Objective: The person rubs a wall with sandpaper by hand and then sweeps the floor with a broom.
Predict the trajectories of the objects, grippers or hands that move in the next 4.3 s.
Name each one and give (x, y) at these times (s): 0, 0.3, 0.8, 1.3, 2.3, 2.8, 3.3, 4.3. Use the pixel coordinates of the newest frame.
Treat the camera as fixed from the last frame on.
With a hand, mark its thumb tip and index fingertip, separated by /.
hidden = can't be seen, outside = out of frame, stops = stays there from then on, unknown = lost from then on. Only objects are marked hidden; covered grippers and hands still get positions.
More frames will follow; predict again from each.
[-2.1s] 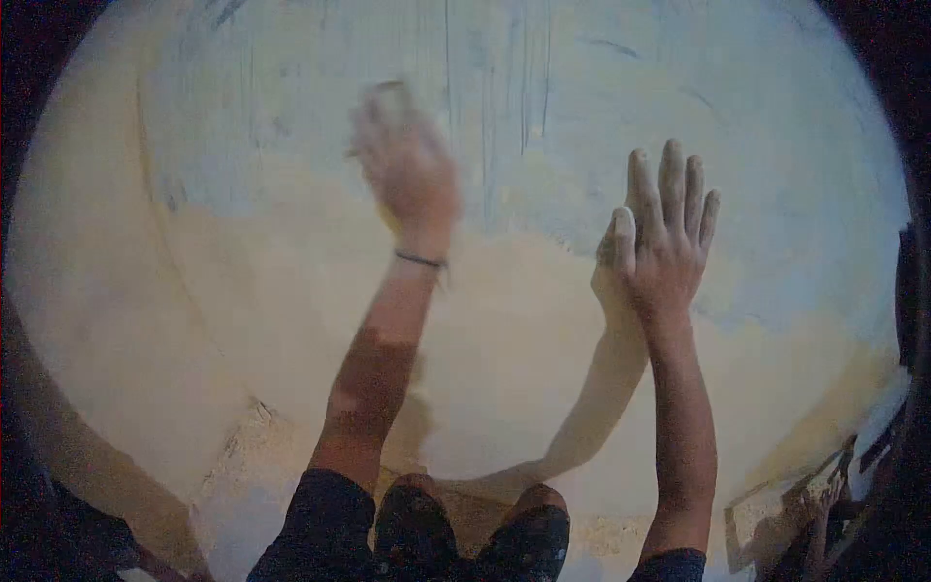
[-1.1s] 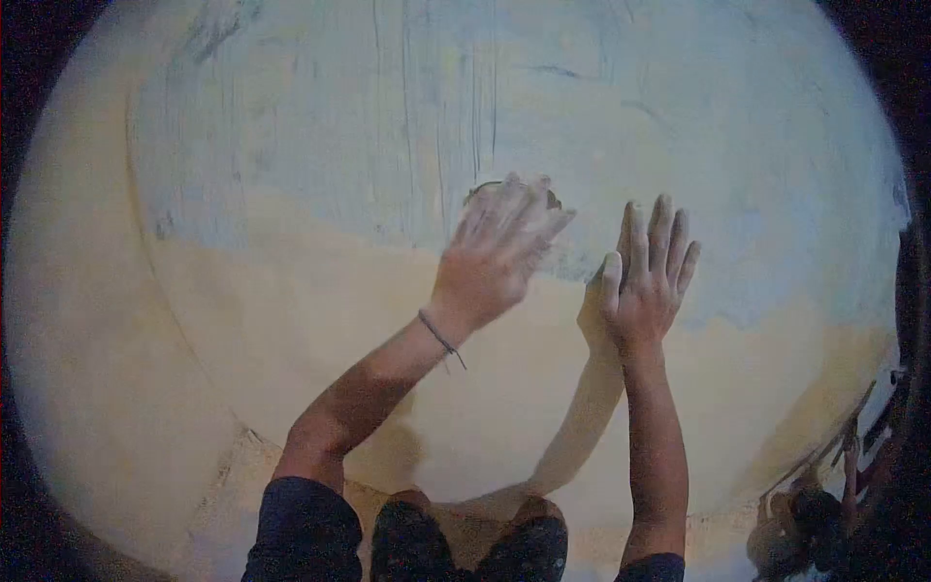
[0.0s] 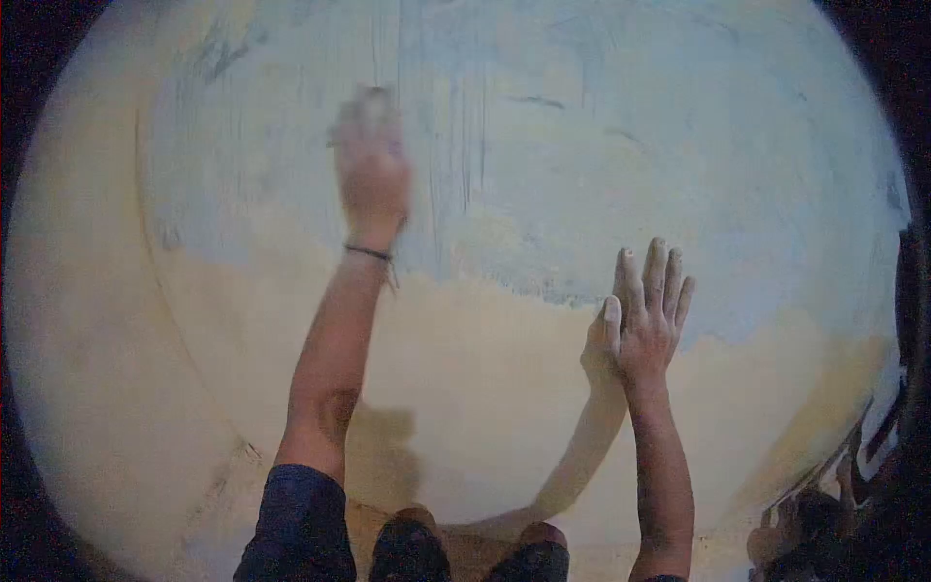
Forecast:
piece of sandpaper: (368, 116) (507, 152) (415, 130) (370, 71) (362, 133) (432, 267) (361, 152) outside
left hand: (410, 141)/(412, 102) (489, 163)/(517, 128) (449, 178)/(468, 136) (423, 117)/(448, 67) (374, 155)/(399, 105) (419, 286)/(451, 244) (403, 216)/(426, 149) (486, 13)/outside
right hand: (615, 299)/(625, 250) (618, 298)/(628, 251) (608, 258)/(619, 196) (619, 243)/(639, 169) (634, 250)/(653, 171) (644, 248)/(662, 167) (650, 278)/(676, 190) (700, 369)/(739, 287)

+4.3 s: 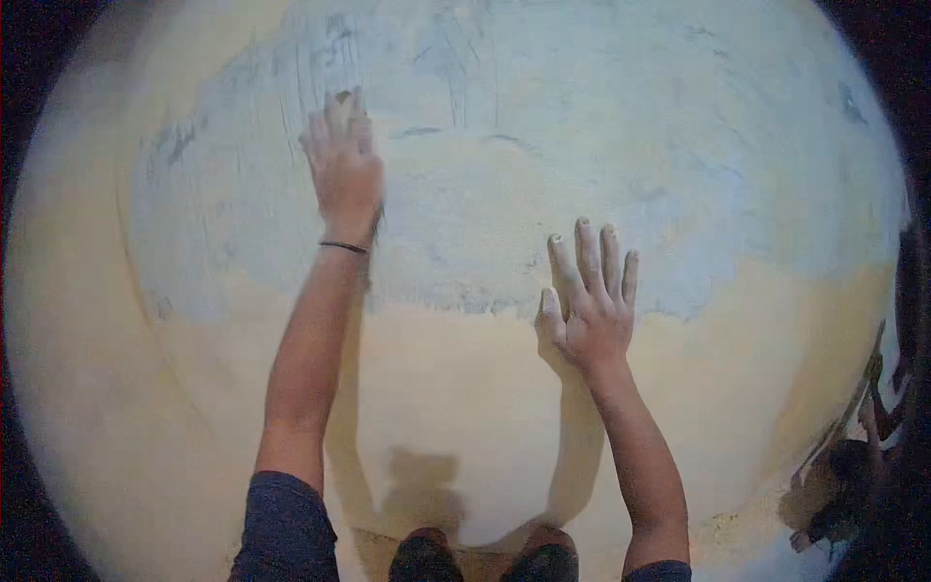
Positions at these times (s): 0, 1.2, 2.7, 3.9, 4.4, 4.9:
piece of sandpaper: (339, 119) (461, 148) (205, 303) (60, 224) (45, 210) hidden
left hand: (388, 137)/(388, 100) (483, 183)/(498, 140) (245, 296)/(229, 272) (74, 231)/(67, 202) (60, 206)/(56, 177) unknown
right hand: (554, 291)/(556, 235) (573, 307)/(587, 257) (417, 348)/(410, 304) (166, 222)/(181, 71) (156, 126)/outside unknown

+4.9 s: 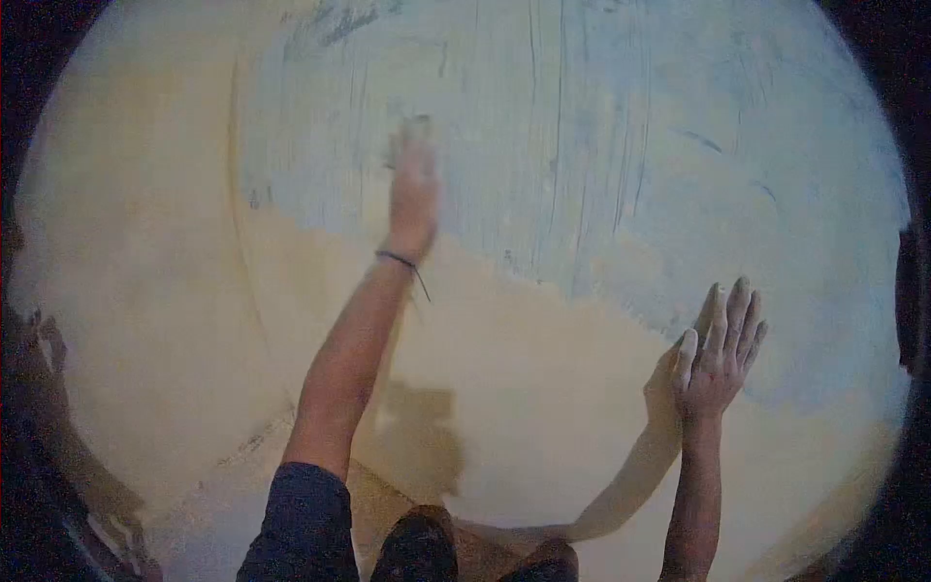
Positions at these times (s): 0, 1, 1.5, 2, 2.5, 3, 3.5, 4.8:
piece of sandpaper: (412, 143) (401, 50) (372, 68) (360, 27) (474, 54) (518, 90) (379, 97) (342, 116)
left hand: (429, 147)/(421, 121) (430, 69)/(436, 32) (399, 86)/(407, 44) (388, 47)/(388, 16) (495, 81)/(504, 46) (523, 122)/(548, 82) (382, 110)/(381, 79) (362, 117)/(352, 100)
right hand: (698, 328)/(723, 283) (652, 275)/(676, 212) (654, 262)/(684, 186) (645, 269)/(674, 193) (655, 273)/(680, 213) (673, 283)/(698, 236) (618, 231)/(641, 171) (503, 161)/(505, 111)

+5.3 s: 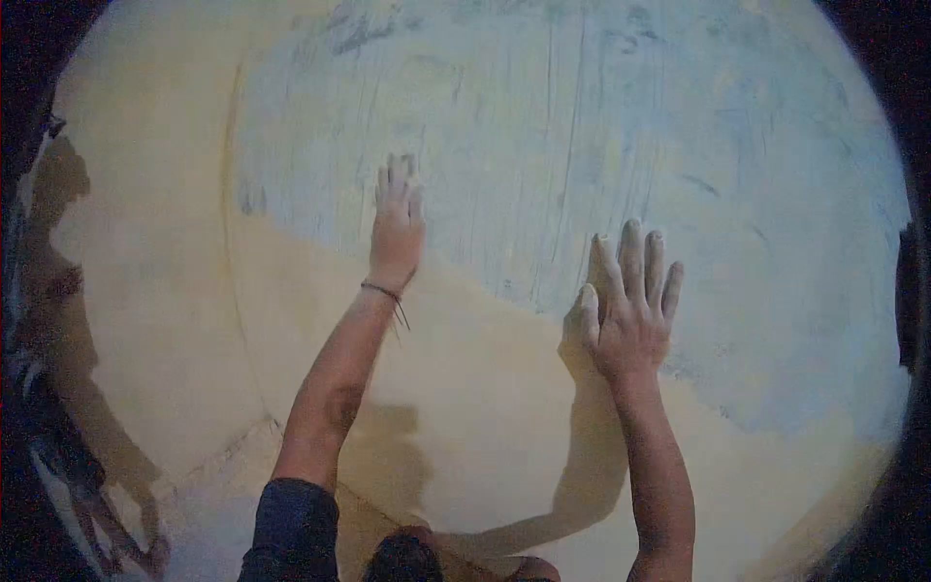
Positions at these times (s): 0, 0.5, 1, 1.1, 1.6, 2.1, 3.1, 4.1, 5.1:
piece of sandpaper: (400, 175) (364, 171) (344, 146) (304, 133) (279, 105) (265, 55) (193, 70) outside outside
left hand: (418, 192)/(403, 159) (385, 178)/(371, 152) (354, 151)/(341, 122) (328, 136)/(316, 112) (292, 103)/(287, 88) (271, 59)/(272, 44) (205, 64)/(211, 38) outside outside
right hand: (594, 291)/(605, 239) (643, 325)/(656, 267) (623, 286)/(642, 224) (617, 281)/(636, 216) (604, 251)/(631, 161) (718, 277)/(759, 167) (748, 257)/(800, 120) (798, 328)/(834, 204) (764, 328)/(776, 236)

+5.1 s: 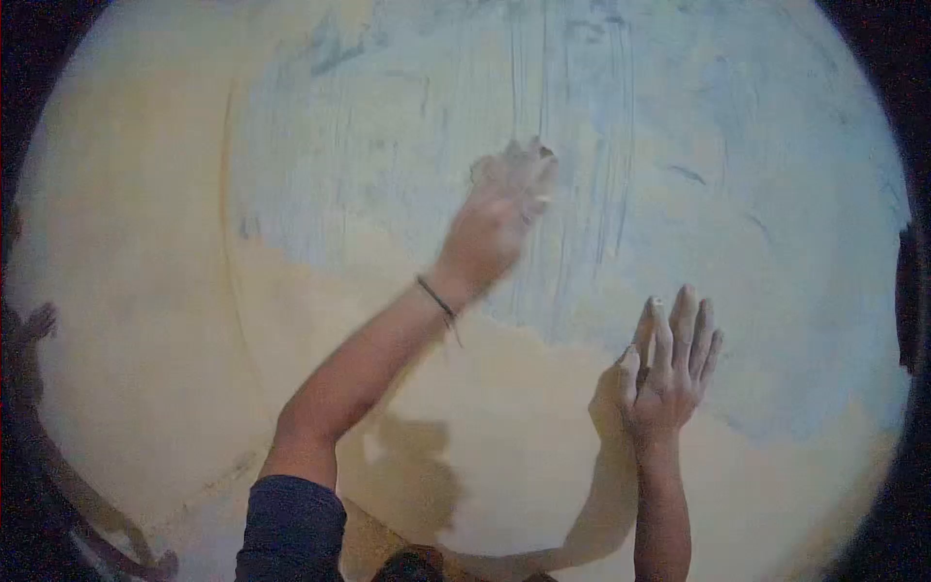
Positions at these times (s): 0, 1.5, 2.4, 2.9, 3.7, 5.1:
piece of sandpaper: (515, 175) (567, 13) hidden hidden hidden hidden
left hand: (502, 172)/(506, 131) (572, 41)/outside unknown
right hand: (642, 349)/(658, 301) (686, 412)/(708, 345) unknown

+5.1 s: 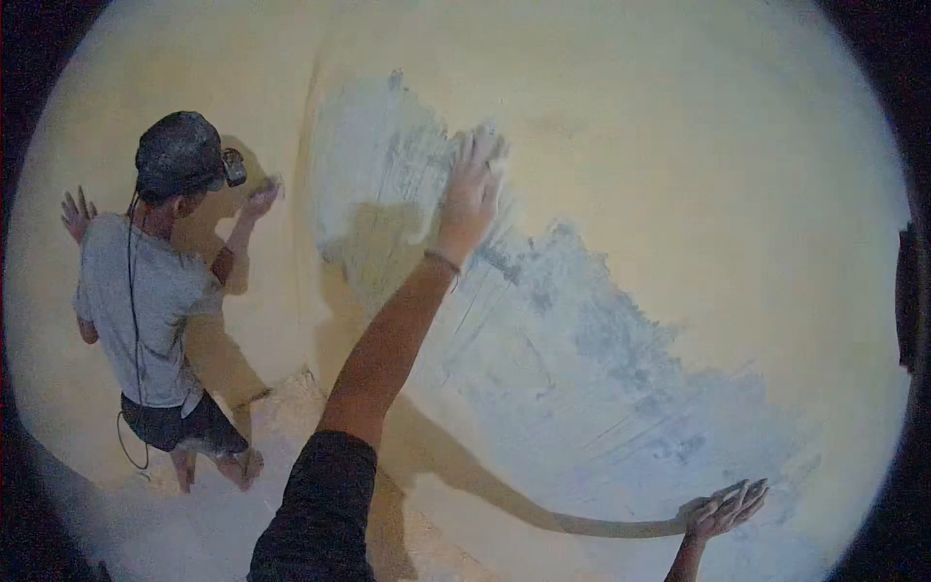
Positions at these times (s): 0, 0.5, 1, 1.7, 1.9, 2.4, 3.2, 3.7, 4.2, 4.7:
piece of sandpaper: (480, 151) (470, 163) (500, 237) (584, 312) (671, 390) (690, 407) (681, 378) (680, 340) (593, 442) (474, 517)
left hand: (502, 173)/(504, 143) (484, 172)/(477, 148) (525, 255)/(520, 226) (601, 332)/(605, 309) (668, 391)/(675, 368) (682, 408)/(695, 390) (679, 387)/(687, 363) (692, 347)/(696, 319) (601, 436)/(608, 425) (463, 505)/(467, 508)
right hand: (722, 497)/(751, 478) (728, 496)/(757, 476) (721, 491)/(749, 473) (714, 465)/(733, 447) (707, 452)/(723, 433) (736, 475)/(753, 455) (724, 460)/(742, 441) (715, 457)/(734, 440) (610, 505)/(618, 495) (497, 519)/(492, 513)

